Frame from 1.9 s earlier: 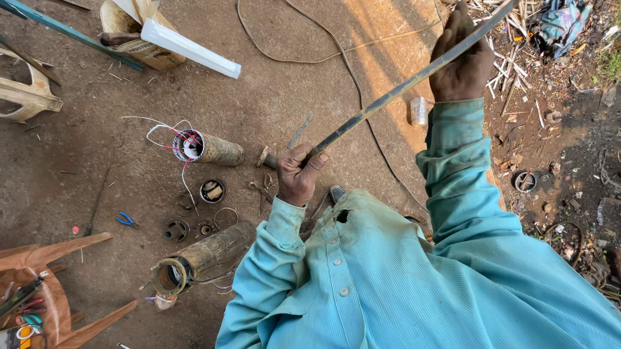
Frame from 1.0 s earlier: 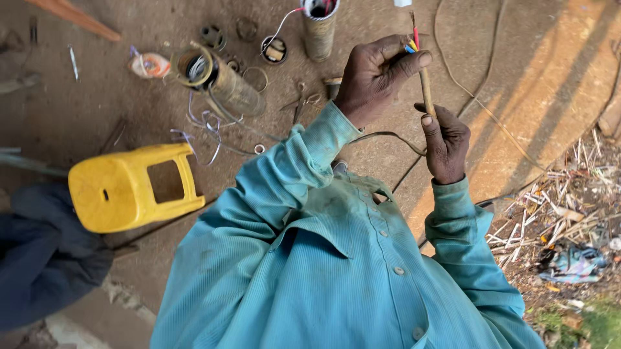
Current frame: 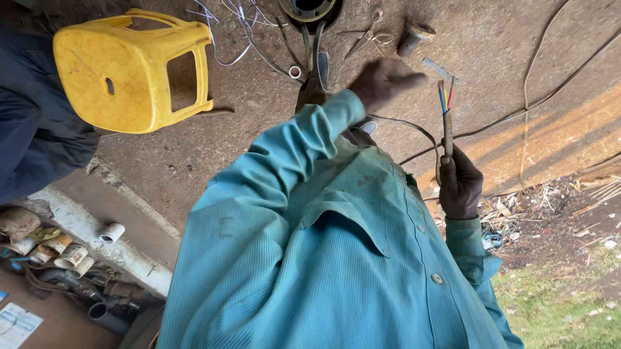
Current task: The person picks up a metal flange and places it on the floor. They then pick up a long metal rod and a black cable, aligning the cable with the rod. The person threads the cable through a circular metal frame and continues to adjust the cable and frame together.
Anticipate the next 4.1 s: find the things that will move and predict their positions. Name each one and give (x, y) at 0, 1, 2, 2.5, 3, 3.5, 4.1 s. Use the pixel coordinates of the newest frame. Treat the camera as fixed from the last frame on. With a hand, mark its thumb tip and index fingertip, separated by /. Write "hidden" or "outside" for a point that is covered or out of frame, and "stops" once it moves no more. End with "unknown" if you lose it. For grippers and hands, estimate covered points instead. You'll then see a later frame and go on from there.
metal ring flange with studs: (309, 9) (455, 55) (474, 128) (481, 141) (474, 155) (473, 181) (486, 209)
flat black cable with coloured wire ends: (447, 131) (468, 137) (484, 170) (470, 172) (475, 176) (492, 185) (546, 257)
left hand: (418, 75)/(401, 83) (422, 57)/(423, 71) (446, 124)/(445, 128) (453, 151)/(462, 141) (450, 164)/(458, 159) (463, 222)/(460, 209) (486, 184)/(486, 161)
right hand: (447, 159)/(446, 144) (475, 164)/(476, 145) (489, 196)/(485, 177) (472, 195)/(476, 179) (473, 195)/(478, 182) (476, 196)/(506, 167) (530, 244)/(537, 198)

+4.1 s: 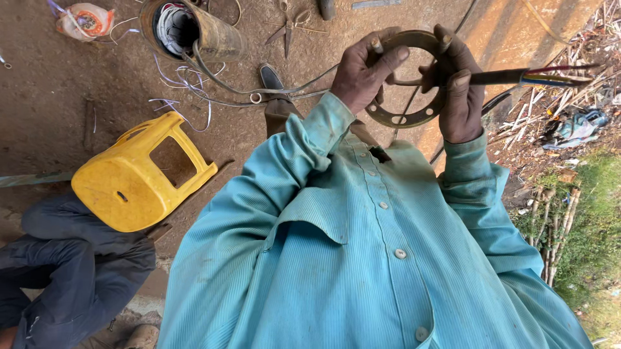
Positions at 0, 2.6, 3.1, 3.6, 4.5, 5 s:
metal ring flange with studs: (408, 78) (398, 98) (346, 73) (339, 69) (377, 94) (415, 87)
flat black cable with coloured wire ends: (500, 77) hidden hidden (393, 79) (292, 94) (317, 89)
flat black cable: (233, 104) (233, 104) (233, 104) (233, 104) (233, 104) (210, 87)
left hand: (400, 56)/(396, 36) (407, 78)/(404, 66) (357, 51)/(350, 42) (337, 55)/(328, 36) (216, 101)/(222, 110) (240, 98)/(227, 90)

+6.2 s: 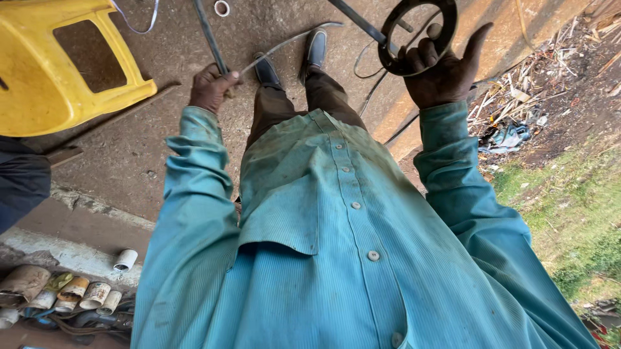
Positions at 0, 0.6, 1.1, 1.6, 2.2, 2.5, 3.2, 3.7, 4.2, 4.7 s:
metal ring flange with studs: (417, 35) (395, 63) (386, 64) (390, 48) (403, 51) (415, 31) (420, 24) (413, 23) (412, 23) (418, 30)
flat black cable with coloured wire ends: (361, 23) (351, 48) (341, 43) (327, 9) outside outside outside outside outside outside
flat black cable: (215, 53) (261, 63) (338, 23) (292, 44) outside (404, 47) outside outside outside (248, 3)
left hand: (234, 73)/(234, 73) (274, 86)/(279, 75) outside (224, 8)/outside (389, 63)/(372, 64) (410, 56)/(391, 44) outside (179, 54)/outside (376, 20)/(360, 14) (61, 17)/outside
right hand: (495, 31)/(436, 36) (457, 69)/(409, 69) (354, 98)/(382, 60) (354, 64)/(379, 51) (372, 60)/(392, 54) (375, 46)/(405, 38) (377, 42)/(406, 30) (377, 46)/(401, 30) (383, 43)/(399, 27) (383, 53)/(405, 37)

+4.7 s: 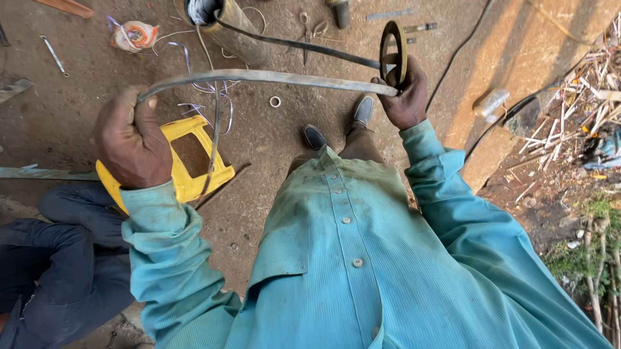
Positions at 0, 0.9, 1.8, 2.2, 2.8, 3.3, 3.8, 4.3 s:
metal ring flange with studs: (393, 56) (389, 76) (411, 101) (413, 109) (391, 115) (381, 97) (343, 111) (340, 122)
flat black cable with coloured wire ends: (310, 47) (329, 69) (376, 92) (394, 102) (360, 105) (393, 77) (314, 98) (302, 103)
flat black cable: (262, 77) (338, 73) (355, 133) (359, 140) (365, 136) (289, 143) (385, 115) (380, 120)
left hand: (157, 98)/(151, 90) (305, 112)/(301, 89) (324, 136)/(324, 135) (327, 141)/(327, 141) (342, 134)/(337, 137) (376, 142)/(377, 122) (346, 129)/(357, 121) (347, 147)/(359, 144)
right hand: (372, 81)/(386, 65) (382, 85)/(386, 76) (448, 79)/(424, 83) (461, 84)/(439, 89) (425, 92)/(402, 101) (384, 100)/(369, 100) (341, 144)/(343, 129) (353, 173)/(357, 153)

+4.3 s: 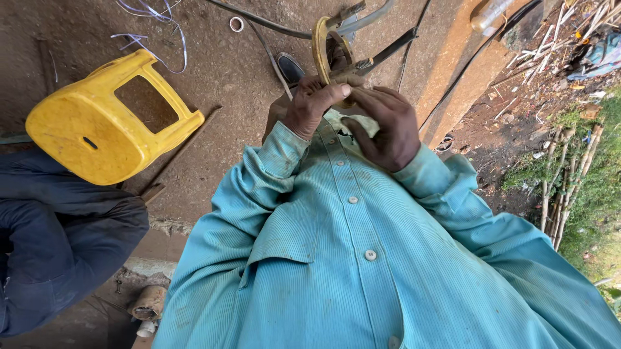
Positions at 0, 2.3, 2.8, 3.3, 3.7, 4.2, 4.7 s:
metal ring flange with studs: (333, 53) (335, 16) (359, 2) (355, 8) (370, 1) (362, 16) (366, 13)
flat black cable with coloured wire ends: (281, 28) outside outside (385, 7) outside (337, 6) outside
flat black cable: (388, 50) hidden hidden (453, 43) (304, 87) (399, 49) (404, 39)
left hand: (343, 88)/(358, 82) (338, 14)/(328, 42) outside/(354, 28) (379, 23)/(364, 53) (400, 25)/(382, 33) (385, 35)/(375, 50) (379, 19)/(373, 36)

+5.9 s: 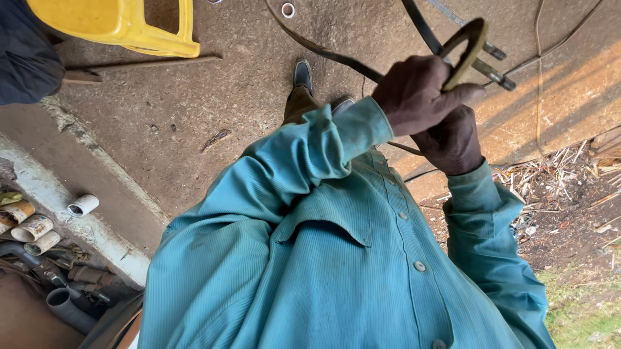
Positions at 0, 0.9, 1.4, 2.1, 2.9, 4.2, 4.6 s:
metal ring flange with studs: (463, 54) (471, 94) (497, 104) (465, 119) (500, 98) (420, 87) (403, 69)
flat black cable with coloured wire ends: (423, 29) (434, 57) (454, 60) (429, 79) (464, 69) (397, 42) outside
flat black cable: (354, 65) (402, 88) (429, 86) (398, 134) (428, 89) (336, 84) (388, 123)
left hand: (474, 96)/(437, 98) (383, 65)/(360, 62) (404, 63)/(410, 39) (375, 131)/(357, 117) (410, 89)/(389, 82) (426, 102)/(426, 63) (397, 54)/(393, 26)
right hand: (409, 124)/(419, 108) (410, 126)/(421, 112) (434, 123)/(443, 114) (405, 148)/(419, 125) (432, 123)/(451, 100) (388, 136)/(384, 142) (396, 123)/(381, 136)

